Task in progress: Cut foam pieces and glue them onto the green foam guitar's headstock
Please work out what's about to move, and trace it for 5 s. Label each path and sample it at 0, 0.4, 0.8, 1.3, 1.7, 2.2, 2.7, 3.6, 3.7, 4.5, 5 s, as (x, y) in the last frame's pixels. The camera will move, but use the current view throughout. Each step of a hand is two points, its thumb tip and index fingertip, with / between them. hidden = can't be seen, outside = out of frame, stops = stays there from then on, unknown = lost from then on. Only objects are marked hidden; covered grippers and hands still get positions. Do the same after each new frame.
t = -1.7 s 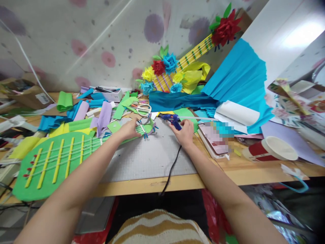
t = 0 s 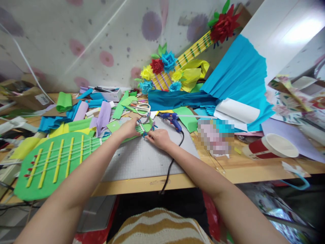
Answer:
right hand: (146, 136)/(151, 137) (144, 139)/(149, 135) (145, 138)/(146, 134) (146, 138)/(146, 131) (146, 137)/(145, 131) (145, 137)/(142, 128) (145, 137)/(142, 128) (144, 137)/(142, 128) (144, 138)/(143, 127) (156, 128)/(154, 123) (161, 133)/(160, 129)

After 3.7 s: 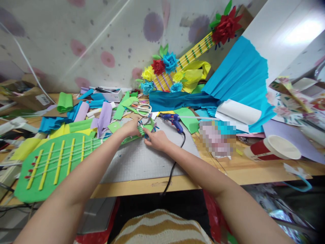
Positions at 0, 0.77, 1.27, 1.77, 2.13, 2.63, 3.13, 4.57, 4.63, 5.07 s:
green foam guitar: (70, 155) (71, 156) (71, 155) (71, 156) (71, 154) (59, 160) hidden hidden hidden (38, 169)
blue hot glue gun: (174, 120) (174, 120) (174, 120) (174, 120) (173, 120) (185, 120) (167, 135) (168, 118) stops
green headstock piece with blue pegs: (149, 127) (149, 128) (149, 128) (149, 127) (151, 127) (149, 124) hidden hidden hidden (153, 116)
left hand: (140, 137)/(140, 121) (147, 134)/(141, 123) (146, 133)/(142, 124) (142, 137)/(140, 122) (141, 137)/(139, 124) (142, 133)/(138, 125) unknown
right hand: (146, 139)/(144, 128) (158, 129)/(156, 124) (162, 134)/(161, 130) (171, 132)/(175, 134) (171, 125)/(176, 122) (180, 125)/(179, 125) (162, 139)/(165, 137) (159, 116)/(165, 115) (159, 115)/(164, 115) (160, 114)/(163, 113)

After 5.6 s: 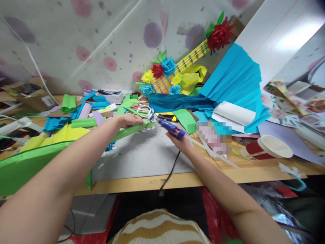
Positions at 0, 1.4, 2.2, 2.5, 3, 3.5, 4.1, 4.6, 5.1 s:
green foam guitar: (48, 155) (43, 156) (43, 156) (43, 157) (42, 156) (44, 154) (41, 161) (52, 157) (58, 161)
blue hot glue gun: (173, 129) (156, 135) (156, 136) (155, 137) (155, 134) (154, 136) (169, 137) (174, 117) (174, 119)
green headstock piece with blue pegs: (151, 119) (150, 121) (151, 124) (150, 134) stops
left hand: (146, 125)/(143, 126) (142, 126)/(141, 130) (141, 126)/(140, 131) (140, 126)/(138, 132) (140, 126)/(139, 131) (139, 125)/(138, 131) (138, 128)/(134, 130) (136, 131)/(132, 120) (136, 138)/(135, 127)
right hand: (166, 133)/(169, 133) (155, 138)/(159, 136) (154, 139)/(158, 138) (154, 141)/(157, 139) (154, 138)/(157, 136) (153, 140)/(156, 138) (164, 140)/(165, 137) (171, 118)/(174, 120) (170, 120)/(173, 121)

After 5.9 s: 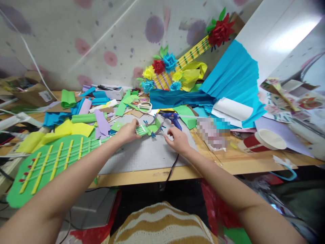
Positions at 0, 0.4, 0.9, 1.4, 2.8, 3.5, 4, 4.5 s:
green foam guitar: (64, 159) (64, 160) (65, 160) (69, 157) (79, 152) (80, 151) stops
left hand: (140, 136)/(138, 126) (141, 136)/(138, 125) (141, 137)/(139, 126) (143, 137)/(142, 126) (147, 135)/(146, 123) stops
right hand: (165, 135)/(168, 134) (153, 137)/(156, 135) (152, 138)/(154, 137) (152, 137)/(154, 137) (160, 132)/(161, 127) (160, 130)/(162, 125) stops

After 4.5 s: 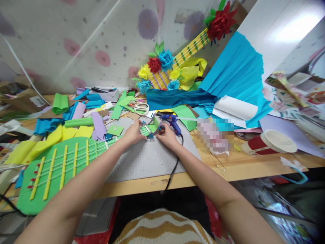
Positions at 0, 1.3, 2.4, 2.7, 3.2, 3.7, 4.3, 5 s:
green foam guitar: (71, 161) (86, 133) (83, 134) (80, 135) (78, 135) stops
left hand: (147, 138)/(142, 125) (147, 131)/(146, 116) (148, 130)/(143, 119) (147, 130)/(141, 120) (145, 130)/(141, 121) (146, 130)/(141, 120) (141, 130)/(141, 119) (141, 133)/(141, 121)
right hand: (157, 135)/(159, 127) (157, 133)/(159, 122) (159, 131)/(157, 127) (159, 133)/(159, 125) (153, 130)/(147, 116) stops

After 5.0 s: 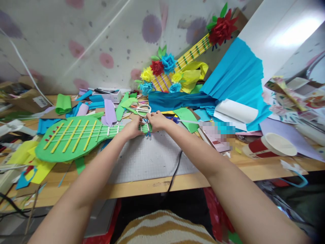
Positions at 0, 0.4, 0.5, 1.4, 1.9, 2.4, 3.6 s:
right hand: (152, 131)/(147, 118) (153, 129)/(147, 120) (153, 129)/(149, 124) (164, 137)/(162, 136) (151, 139)/(153, 134) (150, 137)/(151, 134) (144, 120)/(140, 117)

